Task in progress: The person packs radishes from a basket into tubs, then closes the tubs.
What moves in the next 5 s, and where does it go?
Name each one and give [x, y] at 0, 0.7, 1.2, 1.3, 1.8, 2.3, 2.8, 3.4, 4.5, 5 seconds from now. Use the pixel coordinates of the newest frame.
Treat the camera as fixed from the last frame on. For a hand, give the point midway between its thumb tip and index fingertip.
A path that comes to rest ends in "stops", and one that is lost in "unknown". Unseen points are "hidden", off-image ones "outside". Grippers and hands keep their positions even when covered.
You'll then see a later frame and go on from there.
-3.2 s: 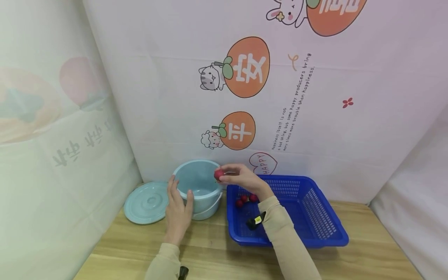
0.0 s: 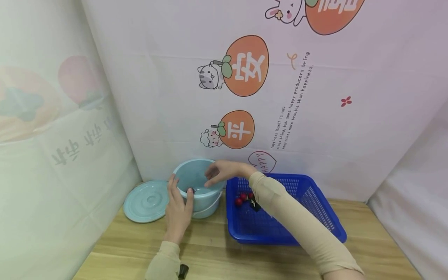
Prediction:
small red radish: [261, 195] [261, 195] [261, 195] [261, 195] [261, 195] [261, 195] [261, 195] [262, 195] [261, 192] [256, 176]
right hand: [210, 181] [220, 174] [220, 174] [222, 174] [258, 174] [262, 184] [261, 195] [264, 200] [263, 195] [259, 179]

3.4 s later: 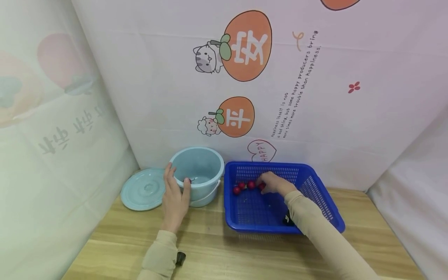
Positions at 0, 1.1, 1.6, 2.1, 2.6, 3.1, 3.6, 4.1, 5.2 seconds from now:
small red radish: [261, 186] [260, 183] [256, 168] [273, 158] [265, 161] [229, 164] [207, 167] [206, 169] [204, 176]
right hand: [263, 191] [262, 185] [259, 170] [276, 160] [268, 162] [232, 167] [211, 168] [209, 171] [208, 178]

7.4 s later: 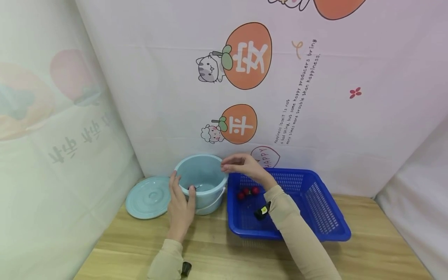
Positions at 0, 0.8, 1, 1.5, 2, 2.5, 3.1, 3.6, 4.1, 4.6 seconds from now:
small red radish: [255, 191] [255, 191] [255, 191] [255, 191] [254, 189] [254, 189] [254, 191] [254, 188] [260, 166] [282, 155]
right hand: [229, 166] [262, 168] [258, 173] [258, 184] [258, 190] [256, 192] [255, 194] [255, 190] [263, 166] [285, 154]

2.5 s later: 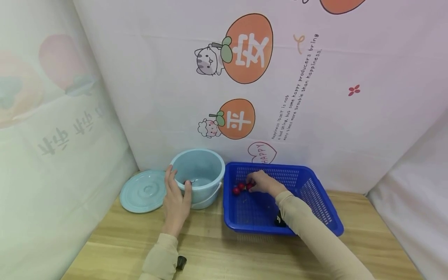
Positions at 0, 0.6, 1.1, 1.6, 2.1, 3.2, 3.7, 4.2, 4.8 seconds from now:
small red radish: [250, 185] [250, 187] [250, 184] [257, 162] [279, 152] [212, 160] [207, 163] [202, 173] [204, 179]
right hand: [252, 188] [251, 190] [252, 186] [260, 162] [282, 151] [217, 160] [210, 163] [204, 175] [207, 181]

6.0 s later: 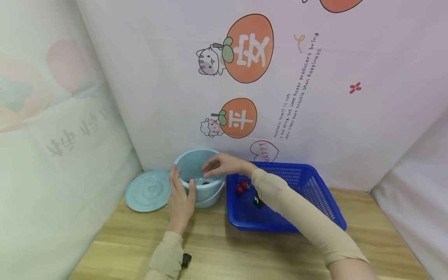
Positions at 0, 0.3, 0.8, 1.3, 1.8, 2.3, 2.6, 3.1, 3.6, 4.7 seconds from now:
small red radish: [244, 185] [244, 185] [244, 185] [244, 185] [244, 185] [244, 185] [244, 185] [244, 185] [244, 183] [266, 147]
right hand: [208, 175] [210, 170] [215, 167] [237, 162] [263, 162] [254, 175] [250, 181] [246, 188] [246, 187] [268, 147]

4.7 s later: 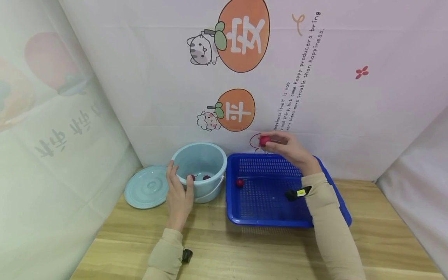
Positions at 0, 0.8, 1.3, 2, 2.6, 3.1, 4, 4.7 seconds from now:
small red radish: [265, 141] [263, 140] [237, 144] [203, 156] [204, 158] [201, 167] [204, 177] [204, 177]
right hand: [268, 141] [268, 138] [240, 144] [207, 157] [207, 157] [203, 169] [200, 171] [204, 168]

